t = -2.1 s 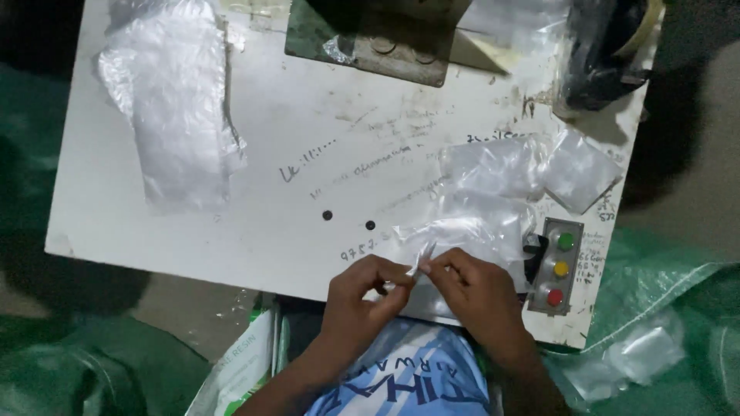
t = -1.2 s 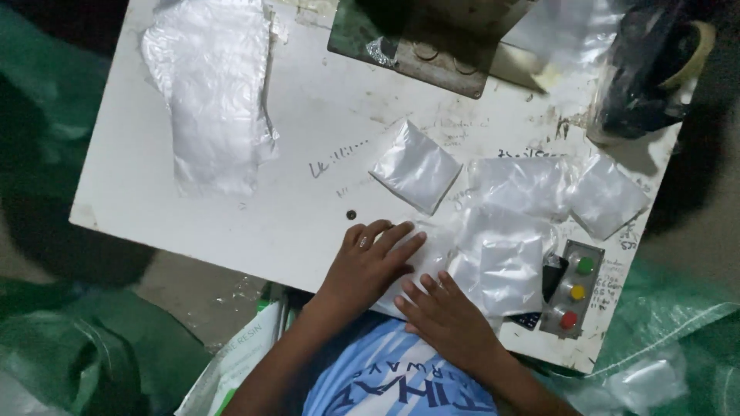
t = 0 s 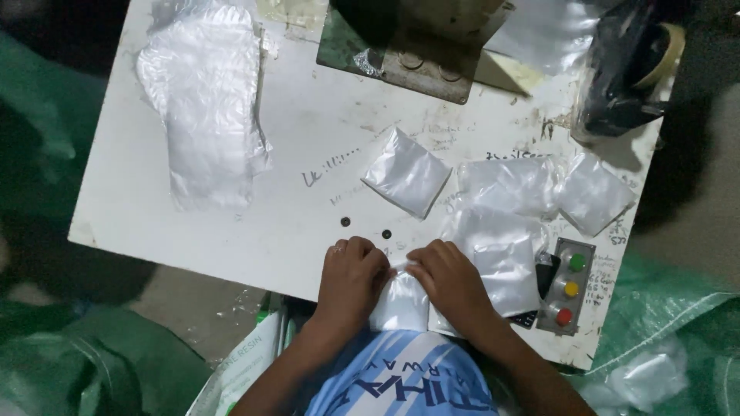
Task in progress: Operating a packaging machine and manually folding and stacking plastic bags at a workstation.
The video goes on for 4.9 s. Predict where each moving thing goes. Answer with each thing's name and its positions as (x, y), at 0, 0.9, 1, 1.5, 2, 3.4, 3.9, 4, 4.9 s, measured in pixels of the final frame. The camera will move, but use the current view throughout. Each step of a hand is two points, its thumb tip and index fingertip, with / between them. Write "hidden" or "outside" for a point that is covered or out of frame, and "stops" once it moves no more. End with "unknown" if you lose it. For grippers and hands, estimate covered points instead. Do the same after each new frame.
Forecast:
folded plastic bag packet: (406, 173) (406, 173) (406, 173) (406, 173) (406, 173) (530, 275) hidden hidden hidden
folded plastic bag packet: (401, 298) (405, 262) (411, 264) (418, 261) (474, 291) (534, 289) hidden hidden hidden
folded plastic bag packet: (593, 194) (593, 194) (593, 194) (593, 194) (593, 194) (543, 283) hidden hidden hidden
folded plastic bag packet: (505, 268) (505, 268) (505, 268) (505, 268) (505, 268) (523, 307) hidden hidden hidden
clear plastic bag packet: hidden (471, 307) (471, 307) (471, 307) hidden (467, 307) (465, 298) (479, 289) (439, 251)
left hand: (391, 271)/(384, 268) (409, 296)/(400, 298) (419, 297)/(411, 300) (431, 292)/(427, 301) (459, 277)/(448, 271) (461, 287)/(461, 263) (455, 283)/(453, 274) (466, 292)/(465, 281) (424, 229)/(434, 214)
right hand: (409, 267)/(410, 257) (645, 135)/(640, 150) (641, 136)/(635, 148) (563, 229)/(549, 248) (477, 292)/(479, 267) (524, 293)/(562, 288) (635, 333)/(670, 328) (543, 312)/(578, 292) (408, 314)/(406, 274)

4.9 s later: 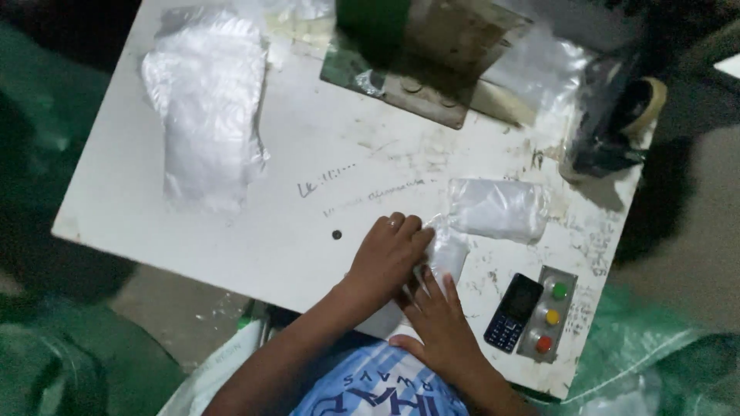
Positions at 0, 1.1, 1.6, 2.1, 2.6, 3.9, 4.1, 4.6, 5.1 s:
clear plastic bag packet: (430, 272) (416, 314) (511, 213) stops
bundle of clear plastic bags: (541, 72) (541, 72) (541, 72) (531, 55) (550, 80) (441, 261) (427, 300) (406, 356) (444, 284)
bundle of clear plastic bags: hidden outside outside outside hidden (357, 194) stops
left hand: (417, 249)/(428, 235) (411, 279)/(407, 278) (332, 90)/(332, 80) outside unknown
right hand: (394, 333)/(396, 292) (429, 292)/(436, 294) (574, 157)/(583, 138) (534, 38)/(565, 44) (555, 117)/(588, 99) (464, 295)/(467, 251) (445, 346)/(440, 311) (419, 354)/(395, 350) (457, 299)/(454, 294)

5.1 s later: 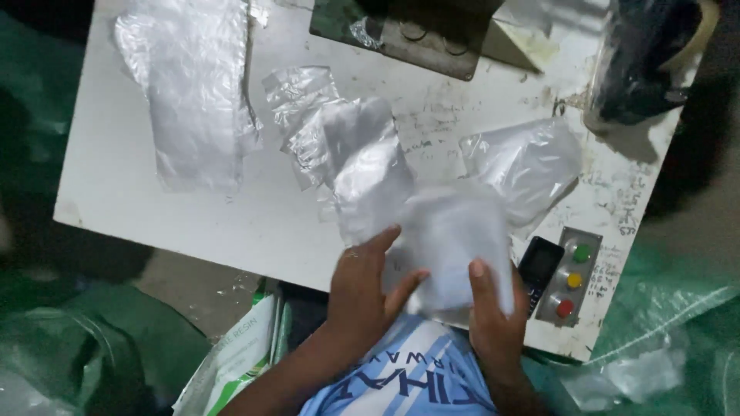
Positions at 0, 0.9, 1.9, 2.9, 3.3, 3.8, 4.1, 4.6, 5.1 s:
bundle of clear plastic bags: (453, 248) (472, 259) (476, 256) (458, 257) (441, 277) (442, 257) (476, 246) (465, 252) (460, 274)
single clear plastic bag: (197, 121) (198, 132) (187, 168) (409, 270) (443, 272) (437, 252) (478, 247) (467, 252) (462, 274)
left hand: (422, 269)/(399, 229) (203, 165)/(199, 170) (204, 204)/(191, 204) (395, 234)/(400, 257) (440, 282)/(428, 265) (491, 314)/(486, 302) (464, 274)/(463, 254) (452, 251)/(458, 234) (449, 264)/(456, 257)
right hand: (468, 263)/(465, 258) (464, 260)/(466, 259) (458, 262)/(489, 247) (442, 270)/(462, 249) (425, 288)/(430, 274) (450, 307)/(443, 315) (501, 258)/(490, 248) (470, 259)/(471, 242) (452, 300)/(495, 253)

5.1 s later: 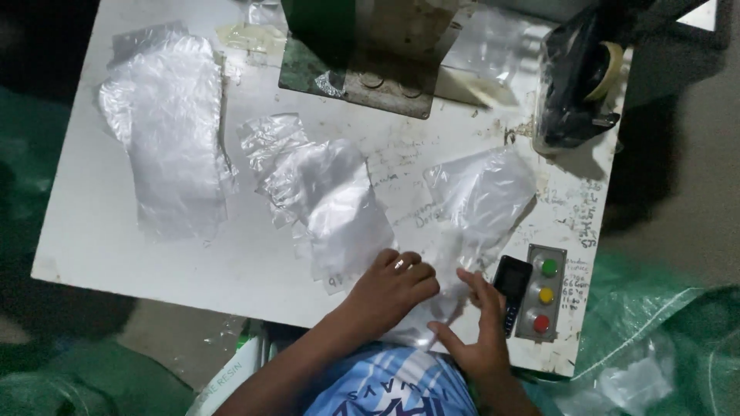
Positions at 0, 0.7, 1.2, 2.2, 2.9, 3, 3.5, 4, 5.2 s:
bundle of clear plastic bags: (437, 300) (419, 321) (429, 332) (429, 262) (448, 263) (479, 271) (527, 252) stops
bundle of clear plastic bags: (321, 199) (321, 199) (321, 199) (321, 199) (321, 199) (321, 199) (331, 203) (391, 294) (398, 349)
single clear plastic bag: (437, 300) (419, 321) (429, 332) (429, 262) (448, 263) (479, 271) (527, 252) stops
left hand: (424, 291)/(429, 284) (415, 289)/(413, 284) (423, 305)/(417, 304) (440, 301)/(433, 309) (445, 298)/(445, 301) (458, 306)/(455, 300) (336, 191)/(267, 173) (367, 309)/(367, 292) (392, 310)/(368, 346)
right hand: (431, 327)/(467, 277) (434, 304)/(433, 287) (450, 299)/(452, 284) (604, 157)/(594, 170) (468, 296)/(467, 314) (474, 293)/(476, 292) (453, 303)/(479, 271) (462, 285)/(466, 273) (404, 386)/(404, 327)

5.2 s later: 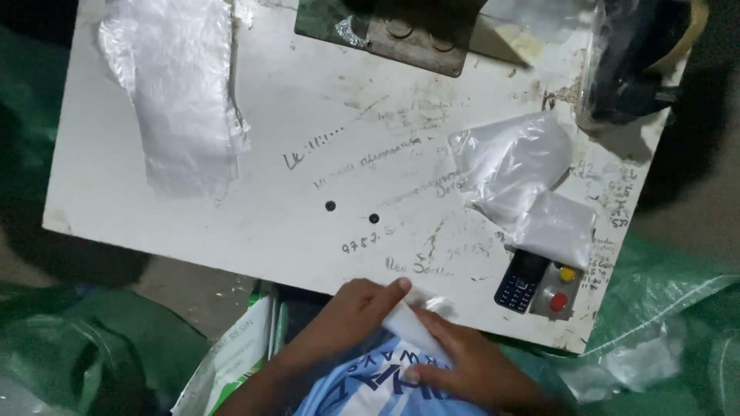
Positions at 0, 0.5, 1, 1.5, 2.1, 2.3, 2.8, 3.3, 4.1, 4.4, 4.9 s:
bundle of clear plastic bags: (410, 324) (431, 250) (446, 251) (408, 243) (402, 275) (422, 261) (429, 208) (403, 233) (392, 276) (384, 280) (379, 279)
single clear plastic bag: hidden (178, 131) (187, 136) (329, 198) (375, 215) (379, 211) (424, 208) (403, 233) (391, 276) (383, 280) (378, 279)
left hand: (406, 284)/(379, 318) (415, 250)/(428, 233) (189, 148)/(195, 165) (341, 208)/(336, 214) (416, 233)/(407, 235) (413, 226)/(407, 220) (413, 220)/(421, 195) (399, 216)/(394, 207) (385, 249)/(384, 242) (382, 251)/(381, 240) (373, 248)/(366, 250)
right hand: (413, 359)/(415, 300) (414, 264)/(430, 235) (448, 252)/(462, 221) (409, 250)/(411, 230) (409, 264)/(408, 242) (428, 229)/(431, 205) (461, 202)/(454, 197) (415, 218)/(412, 202) (412, 258)/(405, 243) (408, 262)/(413, 221) (403, 261)/(403, 243)

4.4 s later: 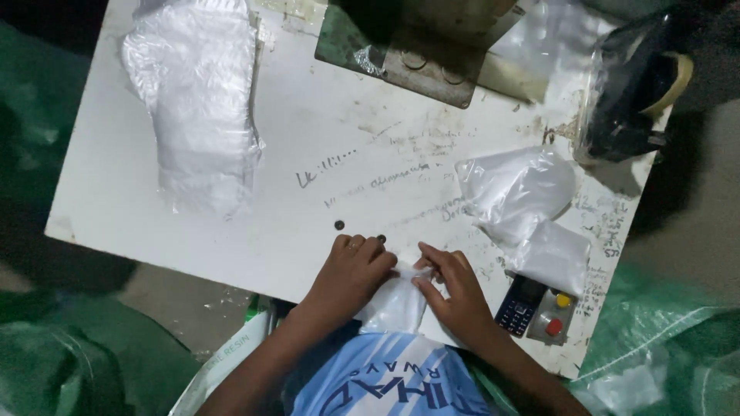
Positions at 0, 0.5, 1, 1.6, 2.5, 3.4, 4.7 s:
clear plastic bag packet: (518, 192) (518, 192) (518, 192) (518, 192) (518, 192) (537, 191) (395, 296)
bundle of clear plastic bags: (395, 298) (390, 298) (388, 297) (392, 225) (456, 244) hidden hidden
single clear plastic bag: (395, 298) (391, 297) (389, 296) (393, 228) (459, 245) hidden hidden
left hand: (391, 269)/(391, 258) (384, 266)/(376, 267) (379, 262)/(376, 263) (394, 258)/(384, 258) (449, 279)/(438, 275) (528, 221)/(525, 215) (390, 271)/(387, 264)
right hand: (417, 280)/(423, 241) (412, 279)/(412, 262) (407, 279)/(404, 265) (675, 111)/(663, 146) (456, 263)/(463, 266) (666, 331)/(686, 328) (409, 287)/(408, 265)

